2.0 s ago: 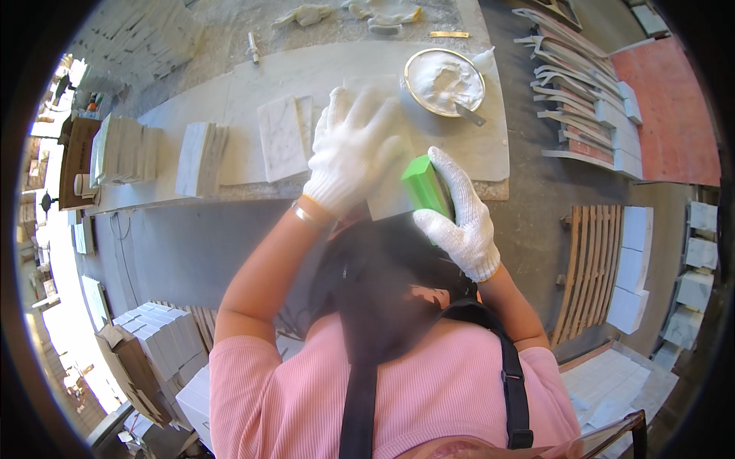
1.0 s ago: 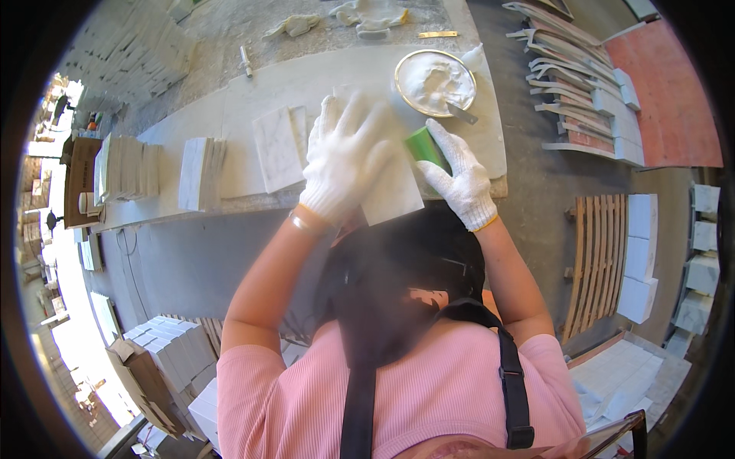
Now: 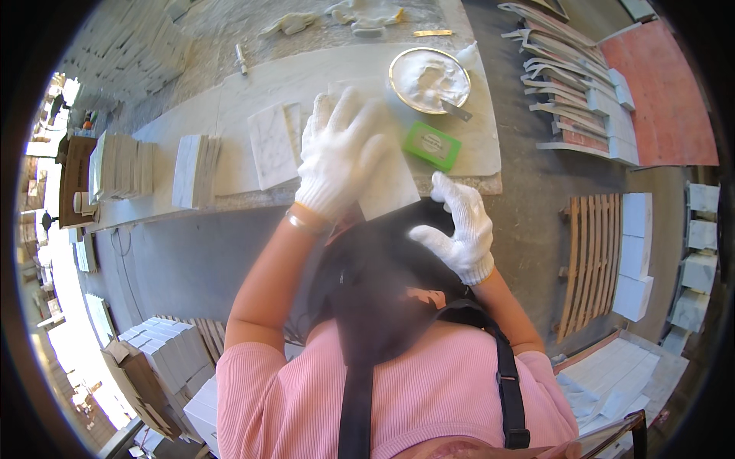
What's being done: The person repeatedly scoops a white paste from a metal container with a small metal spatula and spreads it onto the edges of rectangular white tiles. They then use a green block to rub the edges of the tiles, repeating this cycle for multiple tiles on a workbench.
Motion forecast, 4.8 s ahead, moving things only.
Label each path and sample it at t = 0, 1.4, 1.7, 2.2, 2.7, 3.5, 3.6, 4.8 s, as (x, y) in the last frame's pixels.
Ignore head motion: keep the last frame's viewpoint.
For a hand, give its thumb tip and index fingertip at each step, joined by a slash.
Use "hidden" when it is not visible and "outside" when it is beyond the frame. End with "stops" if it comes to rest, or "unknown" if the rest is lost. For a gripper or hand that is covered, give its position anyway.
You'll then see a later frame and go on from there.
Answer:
rectangular white marble tile: (380, 173) (412, 192) (438, 217) (441, 222) (445, 227) (446, 212) (447, 203) (446, 171)
left hand: (382, 141)/(375, 102) (373, 213)/(362, 178) (430, 219)/(430, 200) (437, 215)/(440, 205) (439, 215)/(444, 209) (440, 199)/(444, 192) (440, 189)/(443, 185) (440, 158)/(441, 159)
right hand: (407, 231)/(430, 178) (425, 234)/(421, 227) (472, 196)/(480, 167) (496, 184)/(496, 162) (508, 187)/(498, 170) (492, 132)/(498, 120) (481, 119)/(487, 108) (479, 112)/(485, 94)

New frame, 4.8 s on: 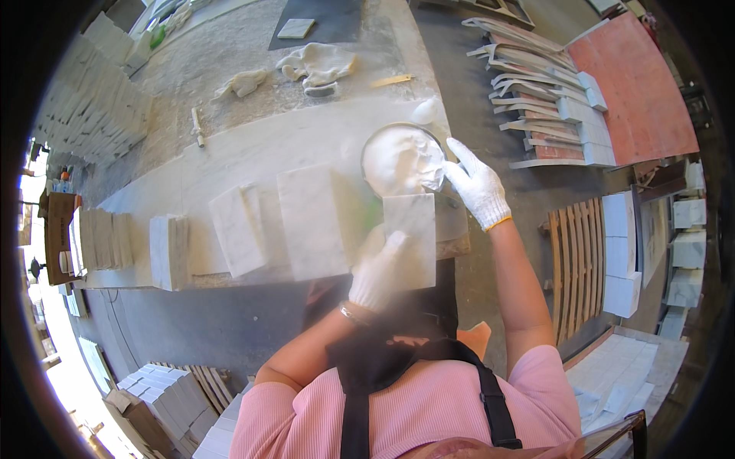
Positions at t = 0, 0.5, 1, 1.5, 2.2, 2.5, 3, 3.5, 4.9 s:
rectangular white marble tile: (410, 241) (405, 235) (406, 235) (407, 236) (408, 236) (407, 236) (407, 236) (395, 239) (393, 240)
small metal spatula: (436, 184) (436, 186) (433, 172) (433, 176) (429, 180) (427, 180) (434, 186) (438, 161) (434, 169)
left hand: (402, 232)/(405, 226) (397, 227)/(399, 221) (398, 227)/(400, 219) (399, 229)/(399, 219) (398, 227)/(401, 218) (399, 227)/(401, 218) (398, 225)/(403, 219) (382, 225)/(386, 215) (382, 223)/(387, 214)
right hand: (442, 167)/(449, 144) (446, 192)/(437, 178) (445, 173)/(436, 165) (453, 178)/(443, 169) (453, 184)/(443, 172) (451, 183)/(442, 173) (458, 185)/(447, 176) (442, 163)/(437, 155) (427, 166)/(421, 158)

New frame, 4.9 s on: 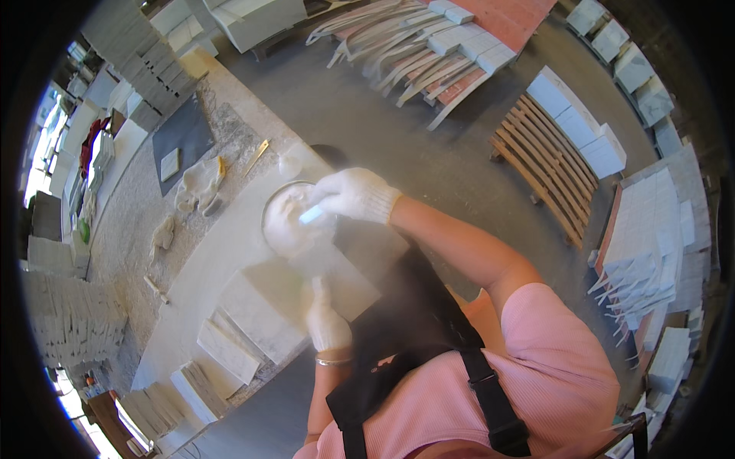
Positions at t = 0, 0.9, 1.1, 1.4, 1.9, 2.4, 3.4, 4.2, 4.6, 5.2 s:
small metal spatula: (312, 213) (314, 210) (313, 202) (316, 217) (316, 226) (313, 227) (322, 206) (328, 197) stops
small white squeeze bottle: (288, 164) (288, 164) (288, 164) (288, 164) (288, 164) (288, 164) (288, 164) (297, 155) (339, 186) (349, 220)
left hand: (318, 277)/(322, 265) (312, 277)/(318, 268) (315, 276)/(321, 265) (324, 271)/(327, 260) (324, 269)/(332, 258) (324, 270)/(331, 259) (328, 267)/(333, 258) (325, 273)/(323, 261) (327, 268)/(335, 258) (328, 266)/(333, 255)
right hand: (320, 207)/(314, 203) (317, 207)/(312, 199) (321, 200)/(316, 197) (338, 201)/(327, 196) (341, 209)/(329, 207) (341, 207)/(329, 201) (330, 194)/(330, 185) (296, 164)/(296, 150) (346, 196)/(333, 172) (357, 228)/(344, 212)

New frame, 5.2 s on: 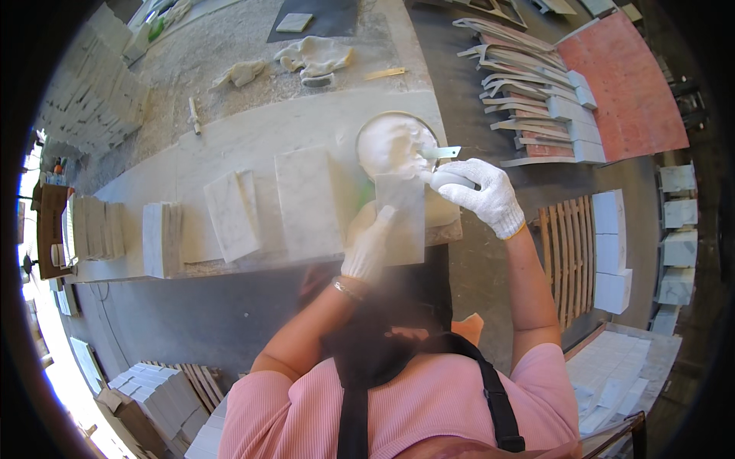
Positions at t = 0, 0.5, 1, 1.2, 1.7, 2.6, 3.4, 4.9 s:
rectangular white marble tile: (401, 220) (401, 220) (401, 220) (401, 220) (400, 221) (402, 222) (406, 216) (315, 194)
small metal spatula: (442, 153) (442, 153) (442, 153) (442, 153) (442, 153) (429, 149) (422, 159) (407, 233)
small white squeeze bottle: (449, 181) (448, 181) (447, 179) (459, 161) (451, 99) (425, 103) stops
left hand: (392, 205)/(396, 200) (392, 205)/(397, 200) (392, 206)/(396, 201) (392, 206)/(396, 201) (391, 207)/(393, 204) (389, 206)/(397, 207) (392, 202)/(401, 200) (301, 194)/(296, 167)
right hand: (444, 192)/(441, 172) (443, 189)/(438, 174) (441, 190)/(438, 170) (455, 167)/(453, 153) (450, 102)/(450, 92) (436, 146)/(436, 139) (442, 157)/(438, 147) (419, 225)/(416, 213)

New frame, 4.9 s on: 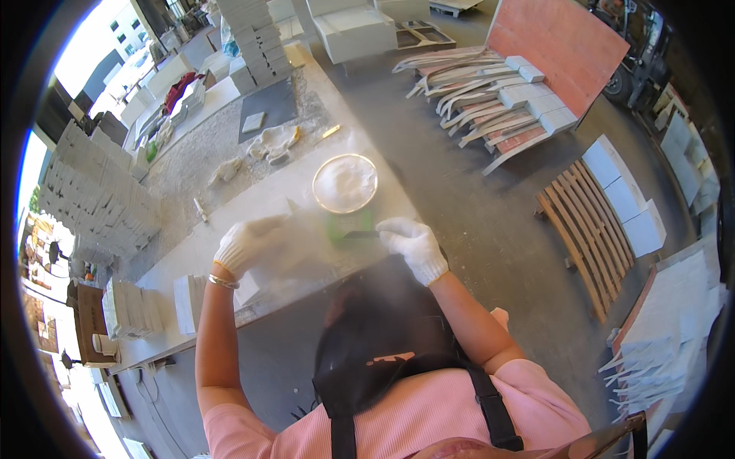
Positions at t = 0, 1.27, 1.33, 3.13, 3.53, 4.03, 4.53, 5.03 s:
rectangular white marble tile: (296, 238) (287, 244) (288, 244) (299, 248) (301, 248) (282, 246) (281, 245) (284, 237)
small metal spatula: (361, 235) (299, 233) (300, 237) (324, 212) (312, 214) (296, 212) (294, 217) (293, 222)
left hand: (283, 238)/(279, 223) (310, 268)/(287, 221) (310, 267)/(287, 221) (323, 276)/(298, 224) (309, 275)/(284, 228) (292, 262)/(270, 218) (292, 258)/(270, 216) (294, 254)/(272, 216)
right hand: (382, 233)/(378, 226) (335, 228)/(326, 219) (339, 233)/(329, 224) (338, 231)/(336, 216) (319, 232)/(312, 218) (304, 227)/(299, 214) (302, 229)/(298, 217) (301, 233)/(297, 219)

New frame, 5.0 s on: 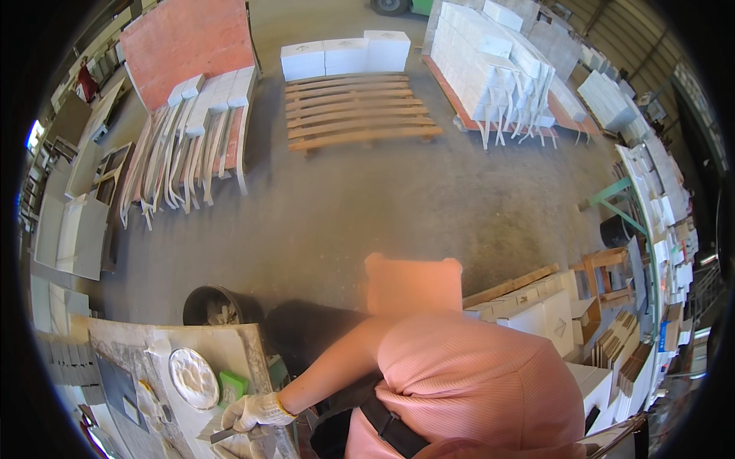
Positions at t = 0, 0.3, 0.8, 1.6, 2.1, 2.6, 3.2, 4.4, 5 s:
green sanding block: (232, 387) (232, 387) (232, 387) (232, 387) (232, 387) (232, 387) (250, 379) (245, 425) (216, 410)
small metal spatula: (223, 435) (211, 433) (228, 424) (228, 428) (197, 387) (192, 372) stops
left hand: (253, 441)/(216, 446) (257, 441)/(215, 444) (270, 431)/(222, 441) (271, 436)/(223, 444) (280, 427)/(227, 434) (299, 436)/(258, 435) (273, 439)/(231, 437) stops
right hand: (235, 429)/(221, 427) (229, 431)/(215, 429) (242, 416)/(232, 416) (240, 419)/(232, 419) (210, 366)/(201, 363) (203, 362)/(190, 357) (268, 381)/(241, 381) (260, 428)/(212, 426) (234, 421)/(192, 404)

